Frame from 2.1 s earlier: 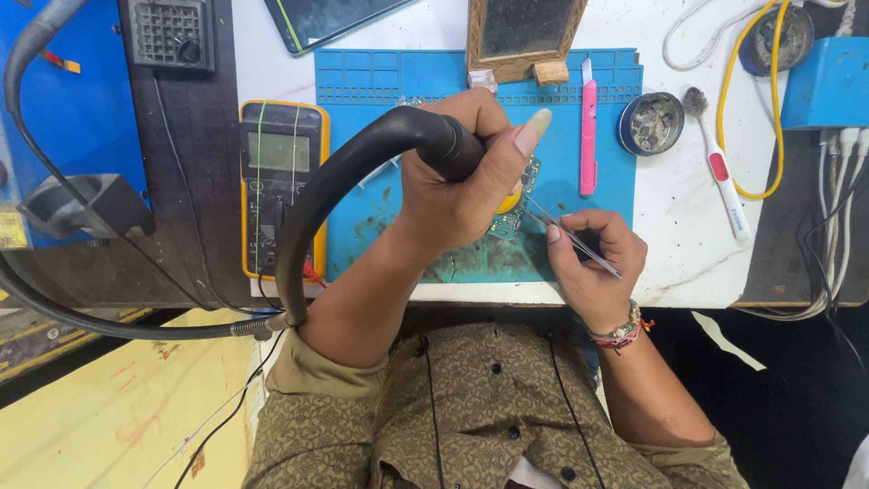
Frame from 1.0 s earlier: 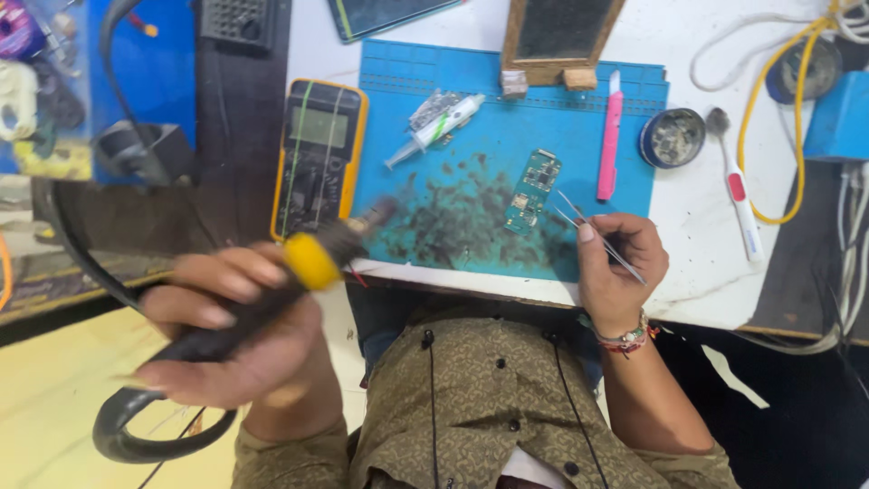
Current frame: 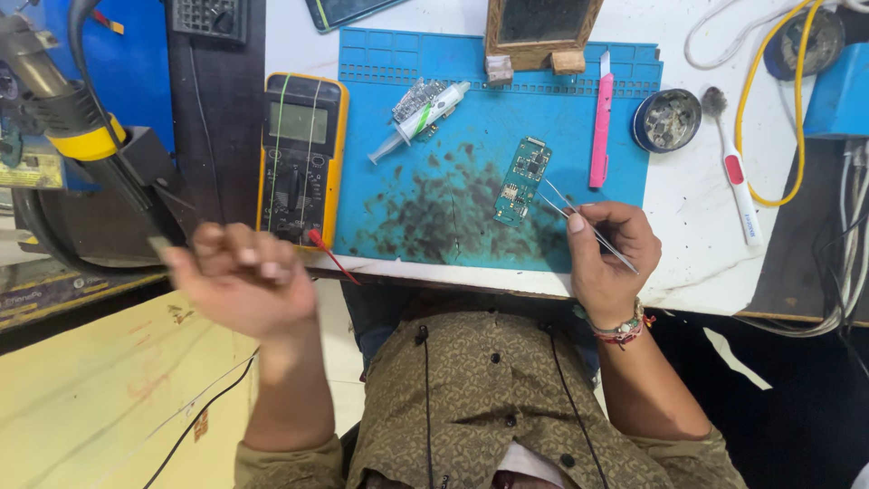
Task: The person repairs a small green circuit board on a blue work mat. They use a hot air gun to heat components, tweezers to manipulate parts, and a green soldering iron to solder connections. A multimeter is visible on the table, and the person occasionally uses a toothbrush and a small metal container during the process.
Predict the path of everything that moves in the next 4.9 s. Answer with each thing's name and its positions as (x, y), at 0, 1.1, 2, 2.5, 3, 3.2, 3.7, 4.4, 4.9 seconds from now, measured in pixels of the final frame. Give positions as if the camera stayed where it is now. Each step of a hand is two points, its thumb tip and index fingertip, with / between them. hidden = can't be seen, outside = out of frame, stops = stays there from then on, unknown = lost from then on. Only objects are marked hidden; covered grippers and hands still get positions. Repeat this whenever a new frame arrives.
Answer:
left hand: (174, 259)/(224, 239) (497, 224)/(498, 180) (499, 223)/(493, 179) (498, 223)/(493, 179) (498, 223)/(493, 179) (499, 223)/(494, 176) (499, 224)/(498, 176) stops
right hand: (578, 217)/(589, 210) (566, 220)/(577, 215) (562, 218)/(572, 215) (559, 221)/(572, 216) (562, 217)/(574, 214) (561, 217)/(573, 213) (573, 216)/(581, 211) (560, 222)/(567, 218) (561, 220)/(568, 219)

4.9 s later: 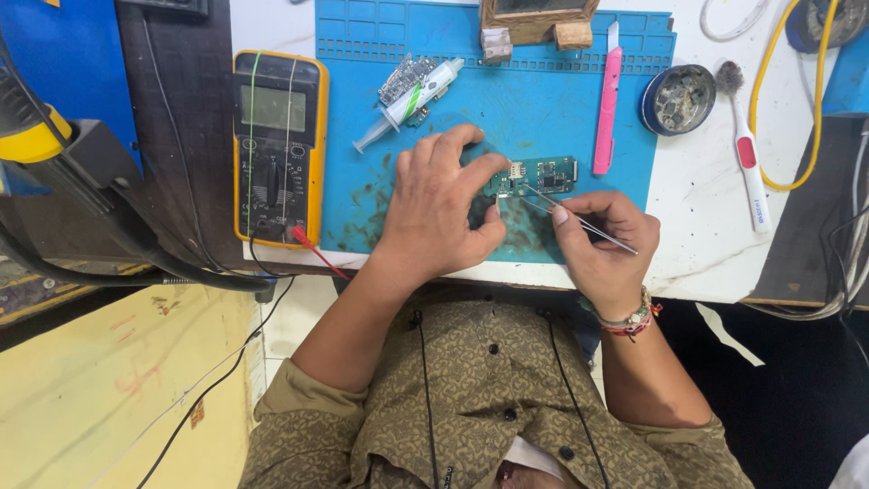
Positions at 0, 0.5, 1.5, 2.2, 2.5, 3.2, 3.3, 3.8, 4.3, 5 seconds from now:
metal tweezers: (580, 220) (582, 221) (628, 162) stops
small green circuit board: (532, 177) (533, 177) (533, 178) (543, 183) (532, 201) (519, 196) stops
left hand: (492, 217)/(501, 167) (493, 217)/(502, 167) (480, 196)/(501, 141) (562, 218)/(518, 120) (537, 243)/(521, 144) (514, 250)/(498, 203) stops
right hand: (563, 209)/(570, 207) (564, 209)/(571, 206) (851, 149)/outside unknown

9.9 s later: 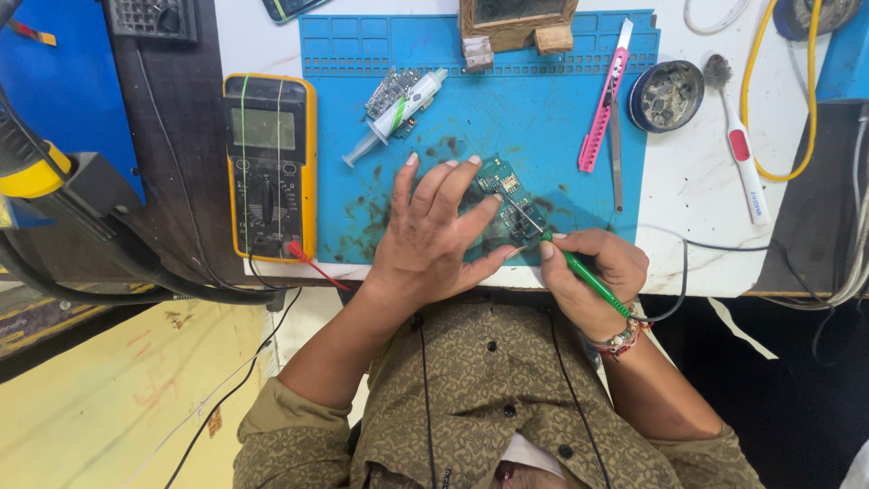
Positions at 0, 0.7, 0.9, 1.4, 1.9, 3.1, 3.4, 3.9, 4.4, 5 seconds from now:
small green circuit board: (511, 198) (511, 198) (511, 198) (512, 198) (515, 202) (495, 189) (501, 187) stops
green soldering iron: (566, 255) (568, 253) (569, 255) (612, 252) (627, 256) (583, 260) (575, 257) stops
left hand: (509, 250)/(490, 202) (509, 250)/(490, 202) (508, 250)/(490, 206) (479, 221)/(505, 163) (494, 235)/(501, 169) (507, 242)/(484, 166) (504, 237)/(495, 181) (503, 235)/(497, 204) stops
right hand: (547, 242)/(560, 241) (550, 243)/(562, 239) (551, 243)/(563, 241) (606, 243)/(621, 233) (631, 247)/(638, 236) (573, 244)/(580, 235) (556, 243)/(571, 238) (557, 248)/(572, 248) stops

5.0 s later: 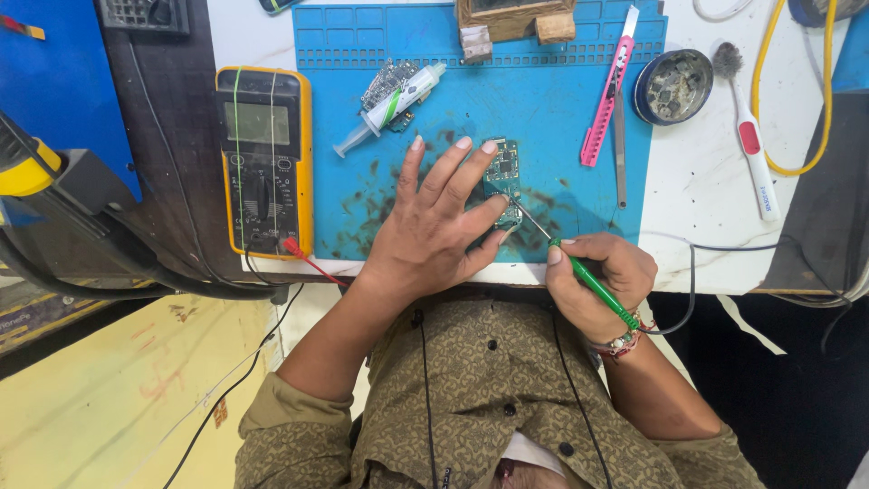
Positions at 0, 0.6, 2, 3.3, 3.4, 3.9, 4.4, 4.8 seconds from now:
left hand: (504, 234)/(499, 203) (504, 233)/(498, 203) (504, 233)/(495, 191) (503, 234)/(491, 153) stops

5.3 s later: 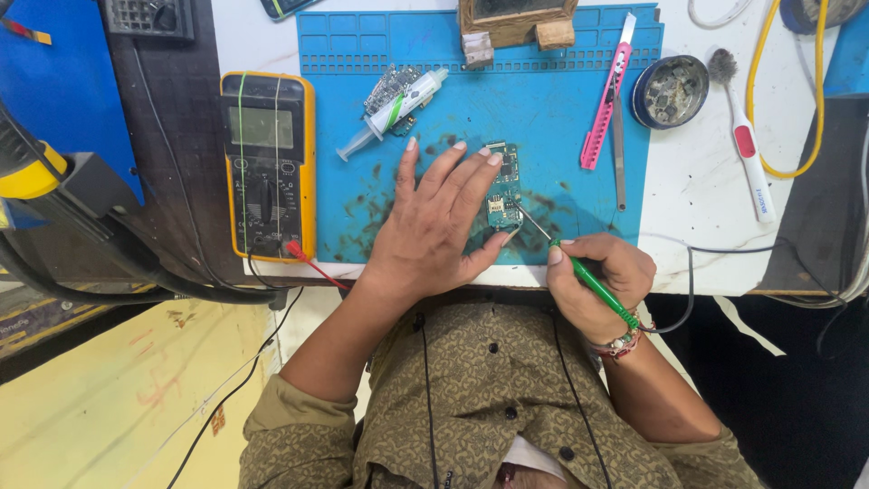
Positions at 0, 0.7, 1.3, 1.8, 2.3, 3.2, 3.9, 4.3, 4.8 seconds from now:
small green circuit board: (504, 185) (508, 194) (504, 205) (505, 206) (505, 206) (495, 185) (512, 217) (513, 209) (513, 209)
green soldering iron: (573, 264) (614, 257) (596, 256) (623, 254) (615, 220) (588, 247) (604, 253) (572, 270) (569, 269)
left hand: (505, 237)/(492, 157) (475, 235)/(516, 175) (499, 231)/(484, 174) (500, 235)/(484, 190) (500, 239)/(489, 191) (517, 274)/(513, 229) (527, 265)/(503, 170) (513, 267)/(488, 213) (518, 265)/(498, 210)
right hand: (556, 248)/(570, 247) (607, 247)/(621, 235) (580, 243)/(600, 231) (604, 241)/(612, 227) (596, 204)/(596, 205) (576, 243)/(579, 224) (597, 243)/(607, 231) (559, 259)/(575, 256) (555, 254)/(571, 254)

